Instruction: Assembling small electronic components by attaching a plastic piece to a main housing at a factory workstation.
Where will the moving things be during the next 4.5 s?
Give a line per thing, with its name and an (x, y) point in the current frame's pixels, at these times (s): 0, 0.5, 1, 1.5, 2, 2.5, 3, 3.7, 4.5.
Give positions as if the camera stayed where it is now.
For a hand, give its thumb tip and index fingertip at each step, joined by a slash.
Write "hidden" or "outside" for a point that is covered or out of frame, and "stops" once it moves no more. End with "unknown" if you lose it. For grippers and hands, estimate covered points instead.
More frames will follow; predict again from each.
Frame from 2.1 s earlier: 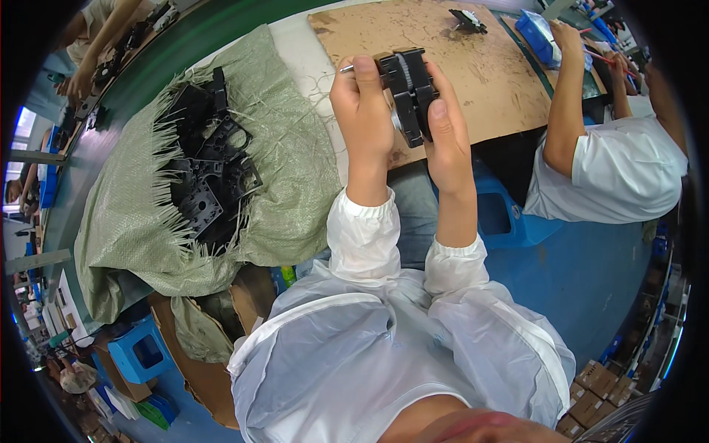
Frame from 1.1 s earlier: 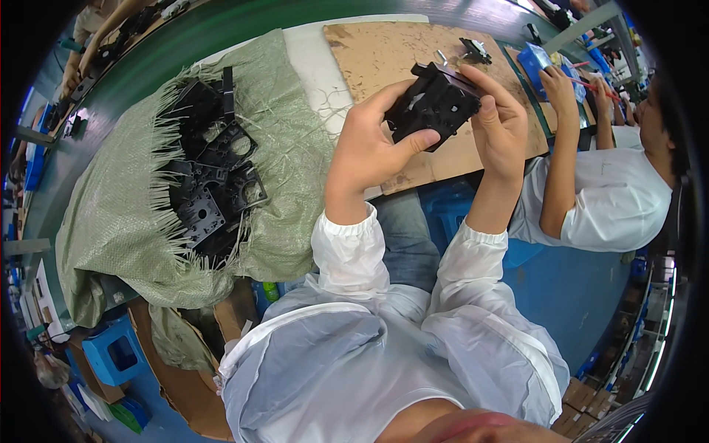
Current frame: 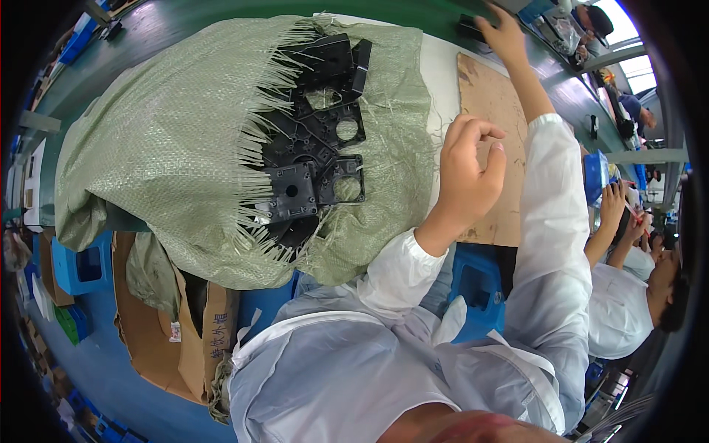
black plastic cover plate: (360, 68) (390, 67) (577, 177) (574, 246) (573, 251) (562, 225) (546, 223) (545, 223) (538, 215)
black housing with white gears: (567, 145) (567, 145) (566, 145) (565, 145) (557, 137) (563, 201) (513, 203) stops
left hand: (507, 152)/(509, 142) (472, 150)/(473, 145) (505, 149)/(506, 141) (551, 141)/(549, 126) (547, 130)/(545, 117) (564, 157)/(559, 157) (509, 142)/(508, 158) (505, 141)/(503, 157) (507, 144)/(500, 152)
right hand: (501, 23)/(511, 15) (421, 67)/(409, 49) (572, 187)/(569, 166) (567, 253)/(571, 230) (570, 261)/(573, 234) (563, 231)/(564, 201) (547, 219)/(541, 182) (542, 214)/(536, 184) (534, 202)/(525, 179)

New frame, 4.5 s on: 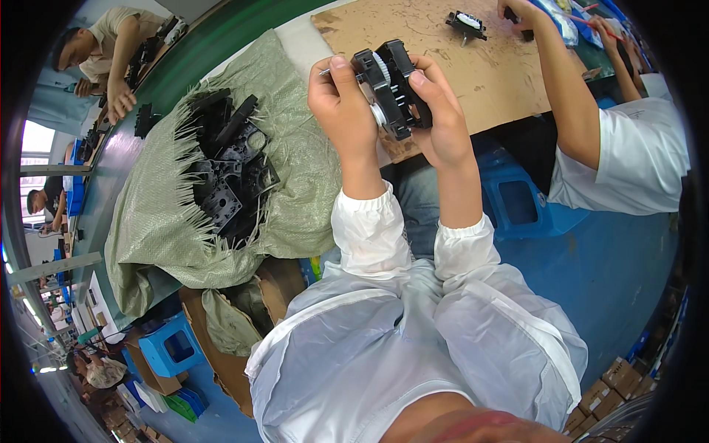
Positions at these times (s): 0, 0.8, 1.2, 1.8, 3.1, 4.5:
black plastic cover plate: (405, 82) (413, 74) (416, 87) (397, 78) (250, 5) (250, 5)
black housing with white gears: (381, 94) (395, 73) (406, 77) (386, 75) (252, 8) (252, 8)
black plastic cover plate: (236, 121) (236, 121) (236, 121) (236, 121) (242, 97) (518, 83)
left hand: (335, 58)/(350, 66) (399, 75)/(385, 55) (415, 109)/(402, 76) (410, 97)/(385, 61) (339, 78)/(343, 76) (455, 34)/(447, 34)
right hand: (415, 75)/(399, 64) (432, 67)/(428, 49) (455, 67)/(452, 41) (443, 44)/(427, 30) (270, 88)/(260, 78) (506, 91)/(533, 70)

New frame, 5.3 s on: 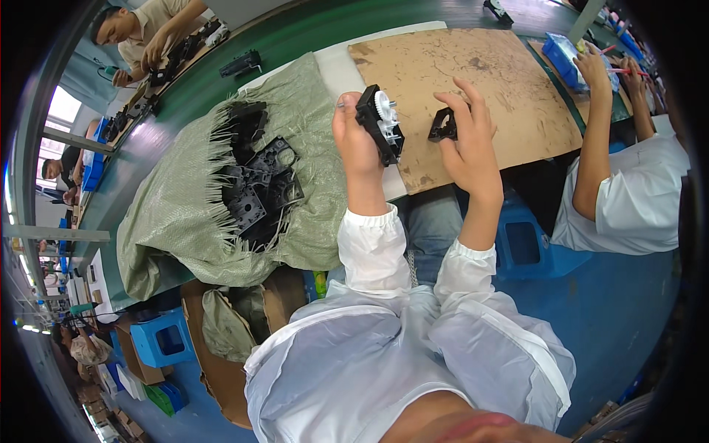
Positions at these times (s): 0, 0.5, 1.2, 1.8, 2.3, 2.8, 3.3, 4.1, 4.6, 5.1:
black plastic cover plate: (443, 125) (425, 120) (410, 136) (416, 141) (418, 146) (420, 149) (422, 149) (419, 126) (412, 132) (383, 41)
black housing with white gears: (380, 124) (374, 129) (382, 135) (390, 138) (394, 141) (401, 145) (405, 145) (413, 118) (410, 123) (384, 40)
left hand: (343, 95)/(367, 98) (336, 101)/(363, 104) (350, 96)/(369, 106) (360, 96)/(377, 110) (367, 99)/(382, 110) (375, 95)/(390, 109) (383, 98)/(397, 108) (431, 142)/(414, 110) (428, 147)/(416, 125) (361, 109)/(348, 97)
right hand: (454, 139)/(442, 96) (431, 126)/(433, 87) (432, 123)/(419, 83) (435, 126)/(420, 85) (435, 127)/(419, 87) (436, 121)/(416, 89) (441, 113)/(413, 89) (467, 105)/(444, 79) (458, 113)/(443, 94) (395, 12)/(403, 4)

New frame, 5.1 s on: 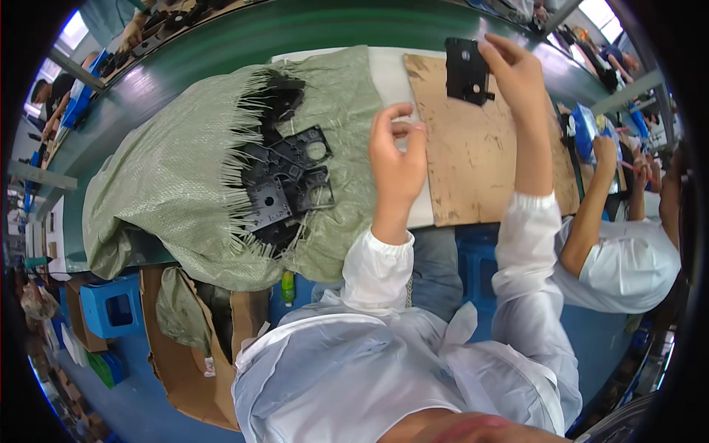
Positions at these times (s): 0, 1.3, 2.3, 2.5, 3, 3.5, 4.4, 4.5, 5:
black plastic cover plate: (468, 72) (419, 37) stops
black housing with white gears: (464, 70) (416, 41) stops
black plastic cover plate: (301, 151) (359, 86) (553, 190) (550, 187) (509, 164) (479, 161) (473, 158) stops
black housing with white gears: (539, 135) (539, 135) (528, 123) (530, 126) (454, 160) (448, 163) (453, 164) (448, 163) (447, 161)
left hand: (418, 127)/(407, 109) (446, 149)/(448, 153) (518, 124)/(510, 118) (526, 126)/(520, 121) (423, 112)/(435, 120) (417, 116)/(426, 136) (427, 118)/(436, 137) (421, 116)/(431, 136) (420, 115)/(431, 134)
right hand: (478, 46)/(483, 39) (379, 80)/(373, 66) (530, 195)/(536, 183) (531, 195)/(535, 180) (518, 176)/(500, 144) (499, 166)/(470, 141) (496, 162)/(464, 141) stops

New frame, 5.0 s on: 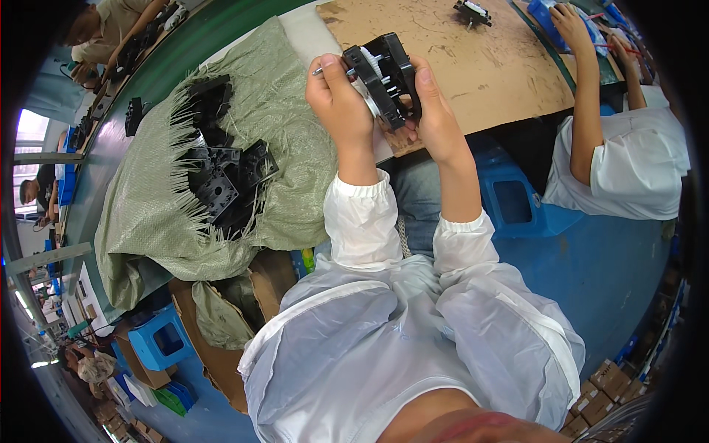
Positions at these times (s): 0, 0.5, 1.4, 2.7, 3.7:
black plastic cover plate: (395, 73) (398, 74) (396, 74) outside outside
black housing with white gears: (373, 87) (378, 86) (382, 77) outside (243, 2)
black plastic cover plate: (257, 163) (257, 163) (257, 163) (257, 163) (208, 48)
left hand: (324, 56)/(349, 69) (334, 54)/(356, 66) (357, 52)/(367, 52) (344, 58)/(320, 43) (326, 84)/(328, 76)
right hand: (426, 67)/(391, 62) (426, 67)/(394, 62) (407, 77)/(409, 54) outside (231, 45)/(237, 26)

